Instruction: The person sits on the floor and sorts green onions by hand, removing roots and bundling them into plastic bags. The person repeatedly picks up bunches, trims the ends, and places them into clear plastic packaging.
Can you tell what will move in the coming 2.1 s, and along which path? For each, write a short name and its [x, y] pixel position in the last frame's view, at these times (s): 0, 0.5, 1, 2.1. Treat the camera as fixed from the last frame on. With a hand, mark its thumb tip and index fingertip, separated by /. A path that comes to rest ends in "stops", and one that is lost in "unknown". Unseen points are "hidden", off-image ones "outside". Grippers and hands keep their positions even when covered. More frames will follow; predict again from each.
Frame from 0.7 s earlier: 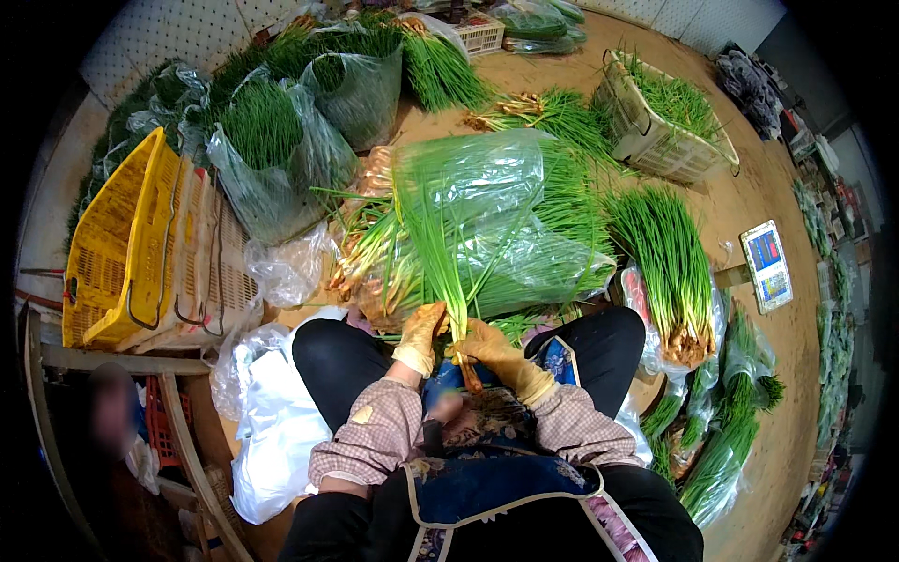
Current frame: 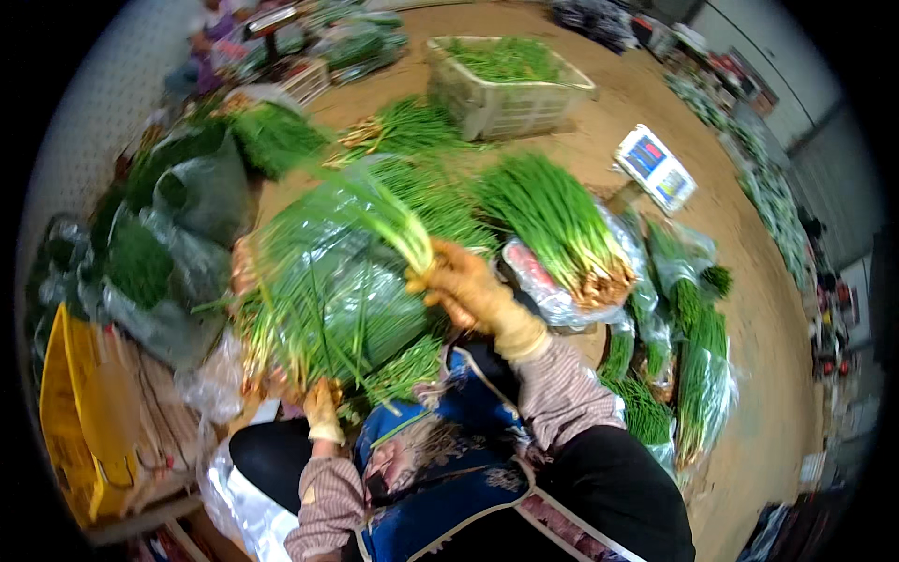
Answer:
bunch of trimmed green onions: [398, 229] [579, 223] hidden hidden
left hand: [324, 378]/[332, 381] [332, 395]/[314, 374] [412, 369]/[406, 337] [266, 375]/[254, 356]
right hand: [427, 273]/[424, 245] [605, 263]/[608, 256] [419, 301]/[399, 275] [391, 367]/[370, 354]

